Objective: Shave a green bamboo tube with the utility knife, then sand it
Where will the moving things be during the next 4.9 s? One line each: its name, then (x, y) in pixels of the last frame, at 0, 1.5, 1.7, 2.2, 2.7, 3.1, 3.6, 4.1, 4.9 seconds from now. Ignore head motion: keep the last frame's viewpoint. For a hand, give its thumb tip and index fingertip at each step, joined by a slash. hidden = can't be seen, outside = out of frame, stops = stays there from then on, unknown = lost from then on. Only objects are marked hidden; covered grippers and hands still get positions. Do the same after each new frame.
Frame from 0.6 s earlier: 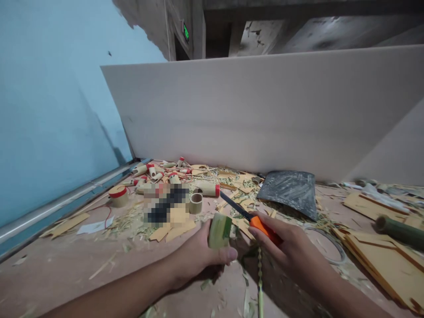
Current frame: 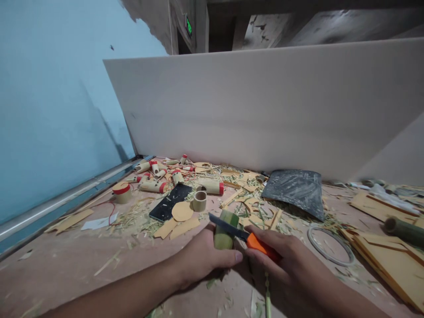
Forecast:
short green bamboo tube: (225, 233) (227, 230) (225, 226) (226, 231) (226, 231) (226, 231) (229, 231) (227, 234) (225, 243)
orange utility knife: (252, 240) (247, 248) (246, 237) (266, 217) (256, 237) (254, 241) (251, 240) (268, 217) (263, 225)
left hand: (247, 259)/(236, 238) (235, 257)/(236, 240) (236, 252)/(235, 245) (244, 249)/(236, 235) (247, 246)/(238, 244) (248, 259)/(242, 250) (243, 254)/(238, 238) (235, 225)/(236, 225) (229, 218)/(234, 233)
right hand: (248, 249)/(242, 239) (243, 259)/(236, 245) (247, 238)/(245, 229) (261, 221)/(259, 226) (250, 242)/(253, 255) (247, 249)/(253, 260) (249, 241)/(251, 244) (263, 221)/(264, 227) (258, 229)/(262, 237)

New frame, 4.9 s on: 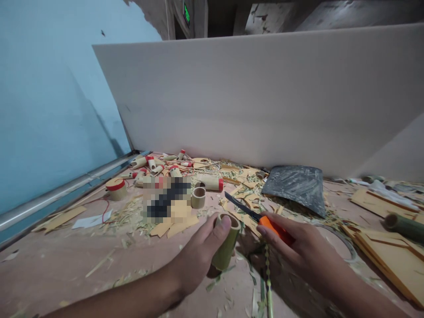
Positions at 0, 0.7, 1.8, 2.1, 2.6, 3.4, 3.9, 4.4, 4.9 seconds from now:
orange utility knife: (264, 223) (264, 225) (254, 236) (258, 233) (250, 251) (259, 226) (253, 243) (253, 229) (258, 230)
left hand: (229, 216)/(234, 231) (236, 223)/(233, 231) (247, 231)/(238, 234) (248, 236)/(234, 235) (255, 261)/(237, 239) (254, 247)/(237, 232) (256, 251)/(245, 233) (248, 233)/(234, 239) (243, 231)/(233, 221)
right hand: (259, 227)/(263, 234) (258, 230)/(261, 237) (252, 244)/(248, 234) (255, 243)/(251, 234) (249, 263)/(236, 235) (256, 232)/(252, 224) (247, 252)/(249, 259) (249, 240)/(245, 225) (255, 239)/(250, 234)

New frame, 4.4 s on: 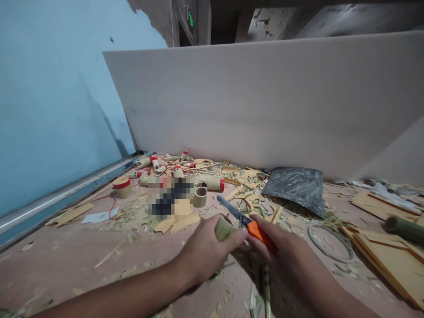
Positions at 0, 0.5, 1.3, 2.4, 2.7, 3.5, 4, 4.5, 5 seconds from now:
short green bamboo tube: (223, 240) (224, 240) (224, 238) (219, 240) (218, 242) (218, 243) (218, 249) (223, 245) (228, 236)
orange utility knife: (252, 228) (258, 228) (258, 226) (252, 233) (258, 230) (253, 240) (253, 235) (262, 223) (269, 230)
left hand: (248, 230)/(234, 236) (243, 228)/(234, 220) (247, 228)/(236, 229) (247, 229)/(235, 234) (246, 234)/(229, 229) (249, 246)/(231, 232) (249, 236)/(233, 237) (245, 241)/(234, 227) (237, 220)/(231, 216)
right hand: (249, 238)/(245, 224) (254, 237)/(250, 232) (256, 234)/(252, 213) (253, 244)/(245, 220) (257, 241)/(248, 218) (251, 250)/(240, 227) (252, 244)/(243, 221) (259, 229)/(252, 221) (262, 214)/(250, 230)

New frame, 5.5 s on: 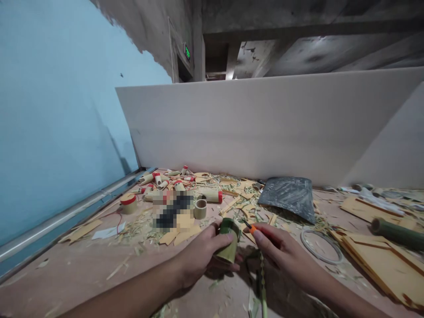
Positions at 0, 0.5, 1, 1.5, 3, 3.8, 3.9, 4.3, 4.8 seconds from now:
short green bamboo tube: (227, 241) (222, 238) (221, 239) (218, 253) (220, 244) stops
orange utility knife: (253, 230) (256, 231) (250, 237) (245, 250) (241, 259) (251, 239) (248, 243) (243, 258) (242, 257)
left hand: (237, 235)/(231, 232) (242, 250)/(235, 228) (241, 251)/(232, 232) (224, 222)/(230, 258) (244, 264)/(240, 248) (241, 250)/(231, 244) (241, 252)/(232, 242) (238, 265)/(236, 251) (244, 264)/(230, 245)
right hand: (251, 227)/(248, 243) (251, 238)/(247, 234) (248, 248)/(243, 236) (244, 259)/(237, 243) (237, 276)/(230, 266) (249, 245)/(244, 243) (247, 251)/(241, 249) (242, 272)/(230, 248) (242, 269)/(231, 244)

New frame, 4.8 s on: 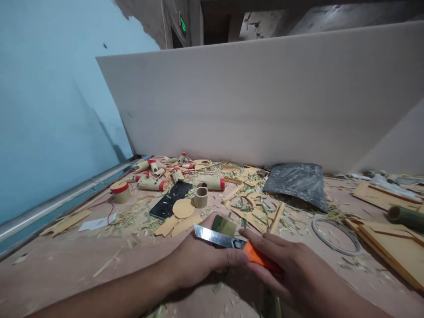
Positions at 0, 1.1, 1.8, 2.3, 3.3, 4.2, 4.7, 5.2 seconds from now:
orange utility knife: (248, 249) (248, 250) (246, 246) (248, 231) (246, 244) (246, 249) (255, 221) (256, 232)
left hand: (253, 260)/(235, 236) (257, 255)/(234, 237) (253, 263)/(232, 236) (244, 226)/(233, 234) (254, 250)/(233, 239) (253, 262)/(237, 236) (248, 236)/(233, 231) (250, 246)/(234, 232)
right hand: (249, 263)/(235, 234) (250, 260)/(236, 232) (246, 259)/(236, 243) (251, 236)/(245, 218) (249, 249)/(240, 227) (248, 258)/(238, 244) (254, 227)/(252, 221) (252, 240)/(259, 247)

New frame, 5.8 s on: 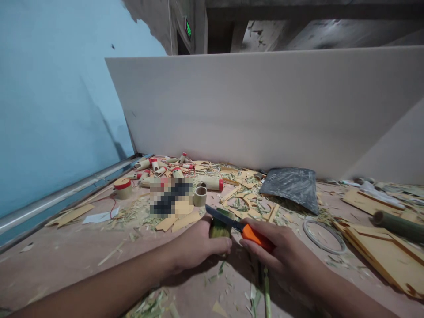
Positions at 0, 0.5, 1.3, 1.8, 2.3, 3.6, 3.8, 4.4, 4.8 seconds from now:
orange utility knife: (247, 231) (241, 243) (250, 226) (247, 233) (242, 240) (241, 242) (265, 197) (253, 221) (243, 244)
left hand: (239, 246)/(231, 231) (248, 248)/(235, 229) (244, 242)/(230, 224) (241, 243)/(229, 227) (246, 244)/(232, 234) (244, 245)/(231, 231) (242, 244)/(230, 228) (242, 247)/(229, 232) (246, 253)/(234, 227)
right hand: (243, 240)/(245, 245) (241, 254)/(231, 234) (247, 232)/(247, 233) (241, 244)/(247, 249) (237, 248)/(234, 234) (236, 253)/(232, 233) (255, 208)/(257, 215) (250, 224)/(251, 232) (239, 254)/(251, 259)

